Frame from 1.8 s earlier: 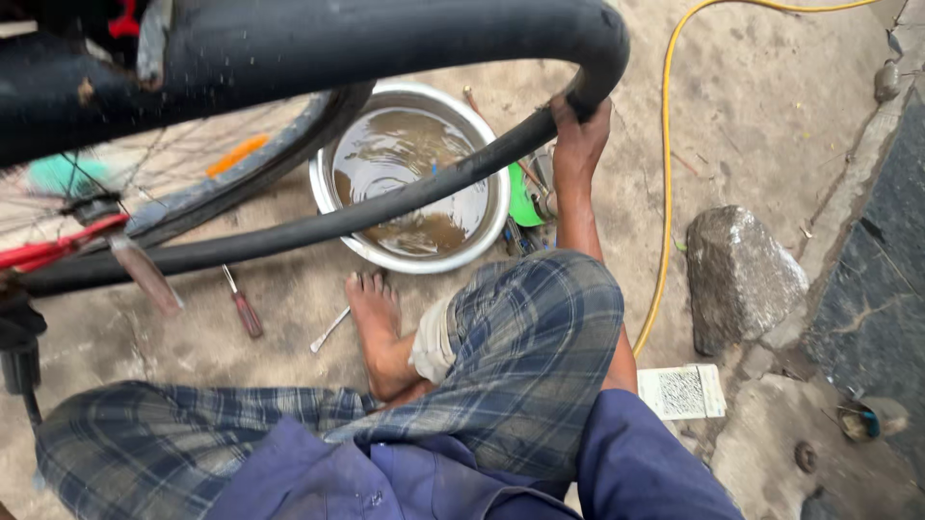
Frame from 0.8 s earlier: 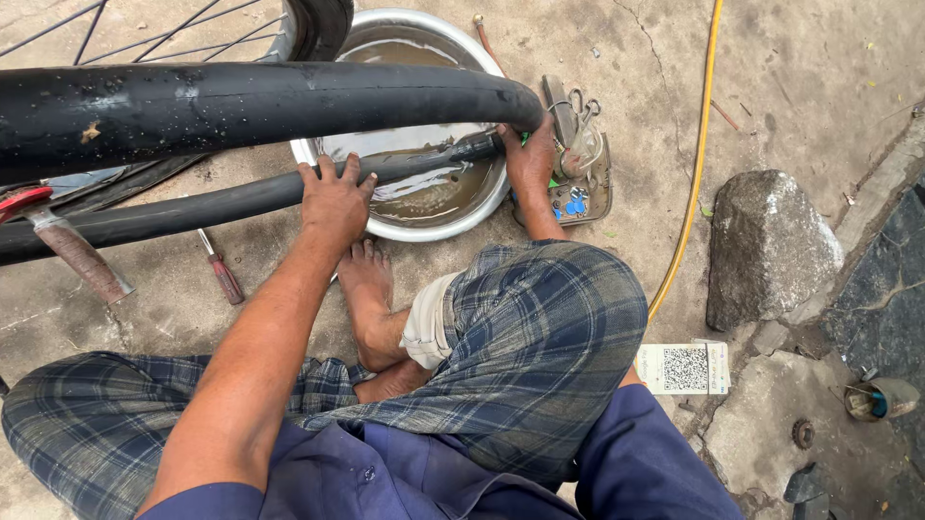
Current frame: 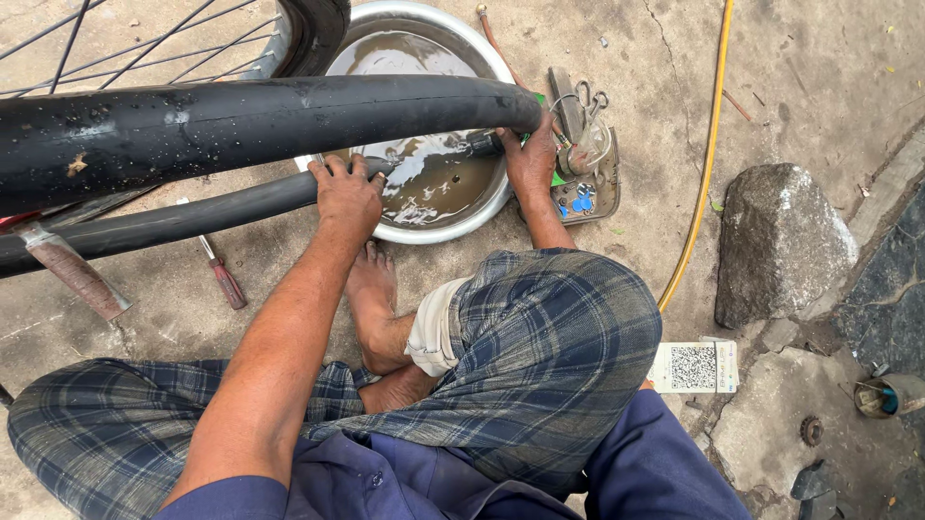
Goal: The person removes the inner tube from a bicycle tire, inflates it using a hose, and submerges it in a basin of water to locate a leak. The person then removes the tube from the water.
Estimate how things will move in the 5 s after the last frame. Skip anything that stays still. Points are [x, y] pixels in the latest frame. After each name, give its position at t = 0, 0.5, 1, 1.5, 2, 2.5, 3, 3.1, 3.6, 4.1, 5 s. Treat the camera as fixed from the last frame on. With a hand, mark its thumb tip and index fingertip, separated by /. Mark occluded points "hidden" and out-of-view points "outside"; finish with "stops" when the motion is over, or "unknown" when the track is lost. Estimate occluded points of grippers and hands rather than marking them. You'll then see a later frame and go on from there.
black rubber inner tube: [332, 111] [328, 108] [325, 110] [333, 105] outside outside outside outside outside outside outside
small metal tray of repair supplies: [584, 179] [584, 179] [584, 179] [584, 179] [588, 171] [574, 186] [644, 298] [642, 318] [652, 301] stops
left hand: [366, 195]/[380, 177] [361, 203]/[381, 178] [363, 204]/[380, 178] [366, 196]/[380, 178] [362, 191]/[384, 155] [367, 194]/[387, 161] [361, 195]/[384, 159] [358, 201]/[382, 166] [261, 272]/[254, 233] outside outside
right hand: [500, 130]/[533, 106] [501, 129]/[538, 107] [500, 130]/[536, 107] [506, 129]/[545, 101] [535, 187]/[554, 182] [529, 242]/[558, 217] [545, 300]/[568, 281] [550, 299]/[571, 281] [504, 250]/[516, 233] [421, 193]/[417, 140] [507, 123]/[516, 101]

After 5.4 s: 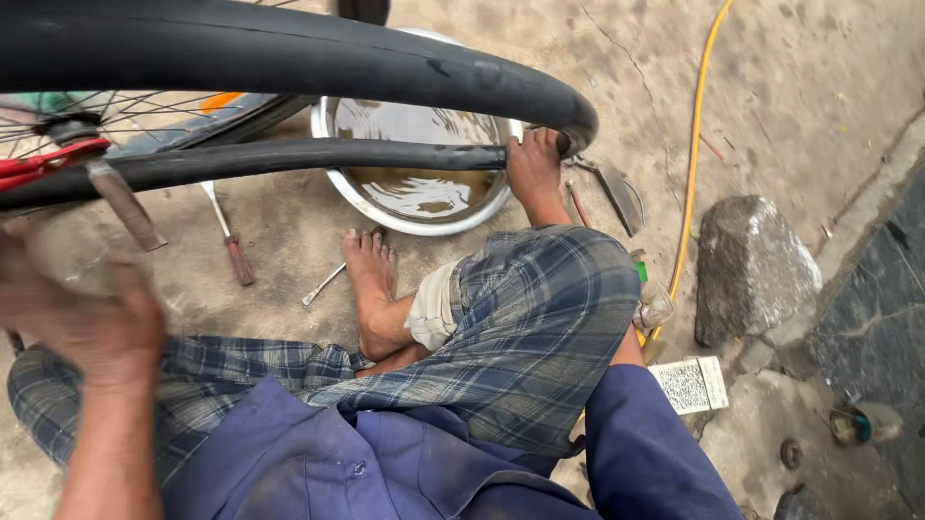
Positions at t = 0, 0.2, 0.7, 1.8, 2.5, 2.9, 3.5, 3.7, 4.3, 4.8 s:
black rubber inner tube: [332, 58] [337, 76] [340, 128] [333, 129] [325, 123] [299, 103] [259, 42] [249, 30] [266, 49] [254, 88]
right hand: [515, 158]/[516, 151] [508, 166]/[511, 152] [492, 170]/[493, 150] [489, 168]/[487, 154] [495, 168]/[494, 151] [493, 176]/[496, 152] [441, 202]/[441, 171] [471, 191]/[466, 165] [473, 190]/[482, 161] [491, 187]/[495, 174]

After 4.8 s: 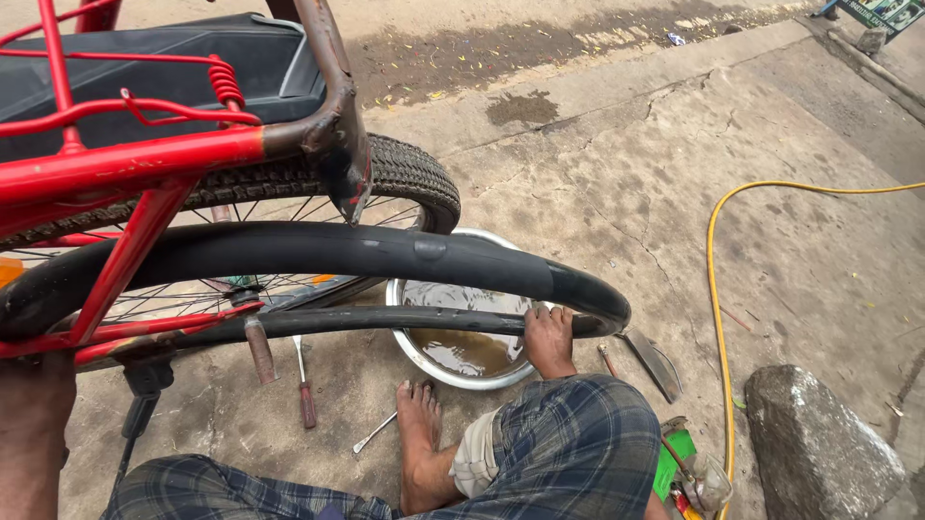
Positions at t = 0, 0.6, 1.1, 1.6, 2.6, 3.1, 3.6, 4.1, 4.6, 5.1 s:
black rubber inner tube: [347, 250] [340, 229] [350, 237] [335, 252] [392, 277] [394, 286] [391, 285] [389, 285] [379, 279] [372, 262]
left hand: [59, 329]/[40, 325] [59, 307]/[48, 319] [67, 323]/[60, 325] [84, 363]/[51, 361] [422, 314]/[426, 297] [433, 304]/[420, 293] [430, 307]/[425, 299] [431, 308]/[424, 302] [429, 312]/[431, 300] [333, 399]/[328, 367]
right hand: [527, 329]/[530, 317] [544, 309]/[537, 280] [545, 310]/[541, 295] [545, 306]/[543, 297] [525, 308]/[522, 293] [522, 312]/[520, 302] [523, 310]/[519, 297] [523, 312]/[520, 305] [533, 311]/[529, 298] [528, 317]/[527, 299]

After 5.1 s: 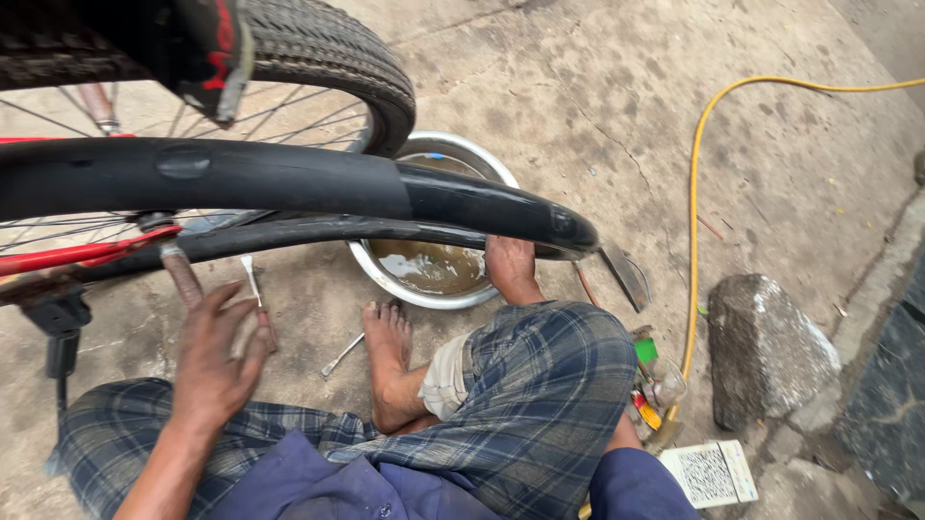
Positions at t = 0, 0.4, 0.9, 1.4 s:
black rubber inner tube: [318, 181] [278, 122] [296, 171] [210, 239]
left hand: [259, 335]/[251, 300] outside unknown
right hand: [496, 245]/[495, 225] [449, 262]/[452, 226] [486, 247]/[485, 219] [476, 228]/[473, 214]

